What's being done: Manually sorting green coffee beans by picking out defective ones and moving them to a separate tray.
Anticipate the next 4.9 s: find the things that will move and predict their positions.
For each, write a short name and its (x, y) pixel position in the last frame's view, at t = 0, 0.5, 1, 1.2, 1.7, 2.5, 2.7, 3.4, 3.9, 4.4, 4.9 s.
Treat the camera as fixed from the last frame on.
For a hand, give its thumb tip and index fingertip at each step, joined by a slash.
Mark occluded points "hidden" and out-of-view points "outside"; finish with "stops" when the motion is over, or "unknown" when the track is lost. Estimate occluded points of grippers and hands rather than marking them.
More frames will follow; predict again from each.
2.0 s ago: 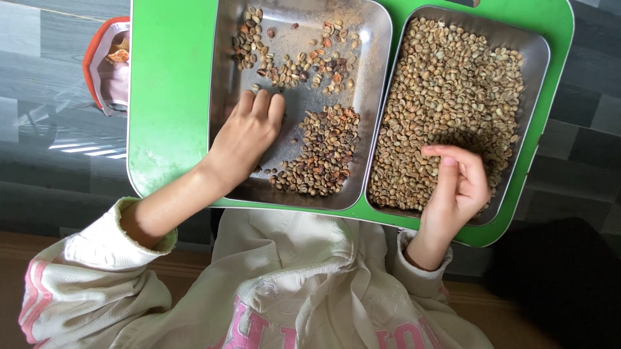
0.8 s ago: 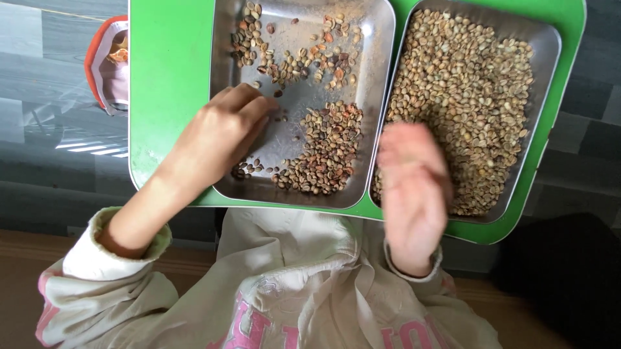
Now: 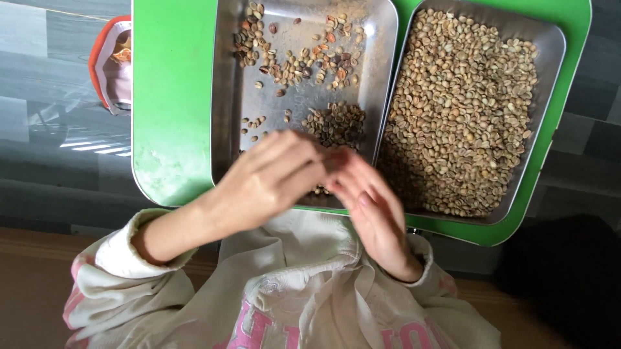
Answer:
left hand: (327, 167)/(332, 161) (221, 146)/(242, 105) (240, 139)/(257, 120) (239, 133)/(251, 113) (248, 119)/(267, 89) (244, 141)/(262, 118) (252, 146)/(267, 119) (260, 146)/(280, 126) (281, 134)/(282, 126) (280, 129)/(291, 123) (338, 159)/(366, 164)
right hand: (358, 196)/(346, 149) (490, 182)/(508, 150) (476, 169)/(475, 148) (475, 167)/(473, 148) (472, 165)/(467, 150) (469, 166)/(465, 153) (469, 166)/(464, 152) (468, 166)/(463, 152) (470, 160)/(457, 147) (448, 168)/(436, 147) (379, 171)/(353, 149)

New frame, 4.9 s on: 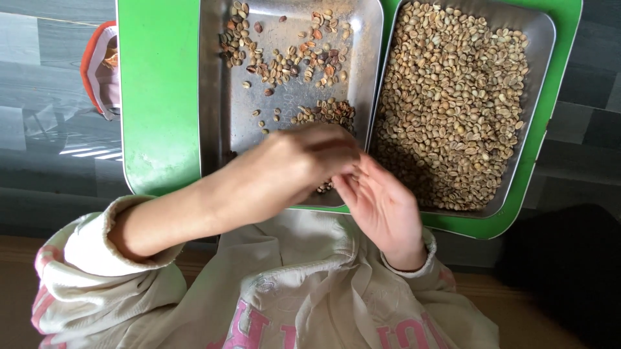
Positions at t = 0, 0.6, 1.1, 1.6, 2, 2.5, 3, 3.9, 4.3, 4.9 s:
left hand: (327, 156)/(355, 160) (253, 135)/(262, 122) (255, 137)/(283, 118) (263, 132)/(276, 119) (397, 141)/(409, 149) (254, 62)/(303, 46) (278, 85)/(290, 63) (279, 152)/(292, 134) (340, 201)/(332, 182) (335, 193)/(314, 206)
right hand: (370, 167)/(344, 145) (473, 156)/(471, 137) (470, 155)/(466, 138) (472, 154)/(467, 139) (484, 161)/(483, 146) (488, 162)/(486, 149) (486, 161)/(482, 147) (479, 159)/(473, 144) (473, 160)/(466, 142) (471, 154)/(457, 139)

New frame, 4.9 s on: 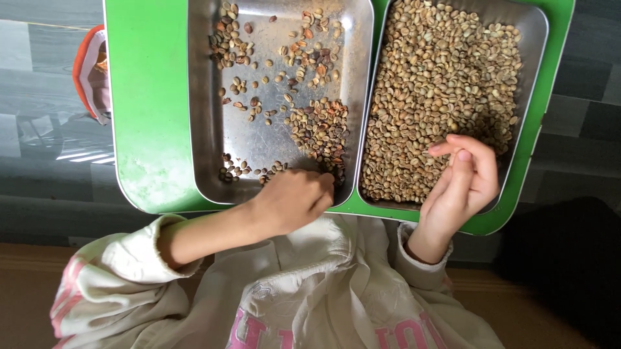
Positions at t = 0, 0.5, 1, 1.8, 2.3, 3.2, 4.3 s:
handful of green coffee beans: hidden (260, 149) (274, 159) (294, 166) (297, 168) (290, 185) (291, 192)
left hand: (331, 191)/(310, 205) (262, 119)/(267, 133) (269, 133)/(307, 109) (290, 141)/(311, 141) (293, 144)/(319, 142) (284, 162)/(320, 155) (284, 170)/(313, 170)
right hand: (464, 149)/(450, 135) (418, 154)/(399, 147) (309, 172)/(280, 152) (320, 158)/(301, 155) (318, 159)/(307, 153) (322, 171)/(313, 161) (324, 176)/(306, 164)

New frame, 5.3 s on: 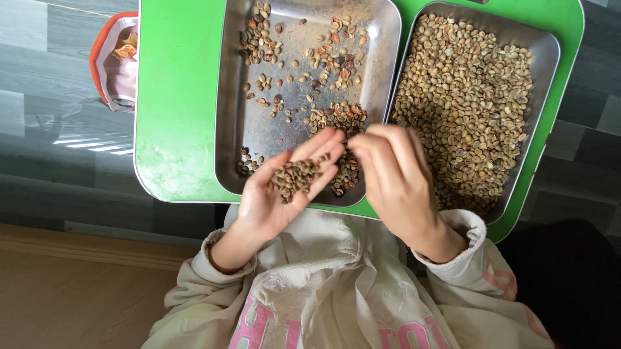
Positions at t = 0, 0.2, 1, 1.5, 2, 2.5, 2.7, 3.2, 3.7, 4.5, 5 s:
handful of green coffee beans: (296, 177) (297, 180) (303, 183) (305, 182) (302, 181) (293, 175) (294, 172) (290, 180) (294, 176) (293, 152) (293, 149)
left hand: (289, 153)/(328, 129) (294, 152)/(336, 135) (293, 164)/(325, 158) (295, 167)/(329, 158) (299, 153)/(339, 136) (287, 146)/(331, 124) (285, 142)/(326, 118) (292, 146)/(334, 125) (289, 148)/(328, 126) (276, 127)/(308, 91) (279, 129)/(311, 93)
right hand: (357, 145)/(355, 140) (329, 171)/(312, 151) (328, 161)/(324, 164) (330, 160)/(327, 165) (332, 163)/(330, 160) (319, 175)/(312, 169) (337, 156)/(331, 147) (290, 177)/(278, 167) (310, 169)/(302, 165) (293, 187)/(292, 167) (300, 169)/(282, 161)

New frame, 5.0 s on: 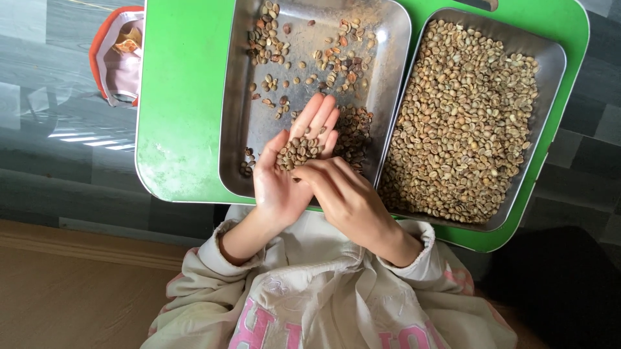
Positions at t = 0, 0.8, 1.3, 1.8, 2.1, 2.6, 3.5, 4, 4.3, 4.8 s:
left hand: (285, 131)/(318, 96) (282, 132)/(318, 97) (277, 131)/(310, 94) (293, 134)/(330, 102) (293, 132)/(330, 104) (294, 131)/(335, 104) (291, 133)/(329, 104) (296, 133)/(336, 105) (299, 136)/(337, 105) (300, 136)/(337, 106)
right hand: (307, 173)/(289, 165) (304, 176)/(300, 172) (347, 166)/(346, 164) (302, 164)/(291, 163) (300, 166)/(293, 163) (305, 171)/(291, 162) (327, 170)/(319, 165) (295, 165)/(297, 152) (289, 159)/(298, 151) (308, 159)/(308, 156)

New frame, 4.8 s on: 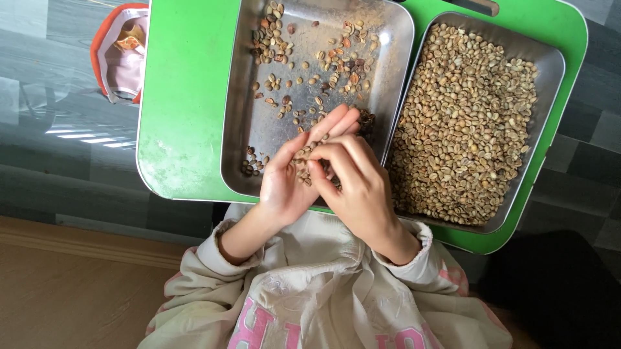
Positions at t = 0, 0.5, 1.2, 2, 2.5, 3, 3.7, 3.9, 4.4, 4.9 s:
left hand: (304, 136)/(340, 107) (308, 138)/(351, 115) (294, 127)/(333, 100) (302, 134)/(343, 106) (305, 134)/(345, 107) (307, 134)/(344, 107) (307, 133)/(344, 107) (309, 134)/(346, 107) (309, 136)/(349, 112) (290, 125)/(325, 95)
right hand: (311, 159)/(311, 156) (295, 155)/(298, 152) (349, 148)/(339, 136) (321, 153)/(311, 145) (325, 152)/(318, 147) (325, 151)/(319, 144) (321, 149)/(317, 141) (324, 147)/(319, 145) (322, 147)/(323, 151) (358, 150)/(349, 151)

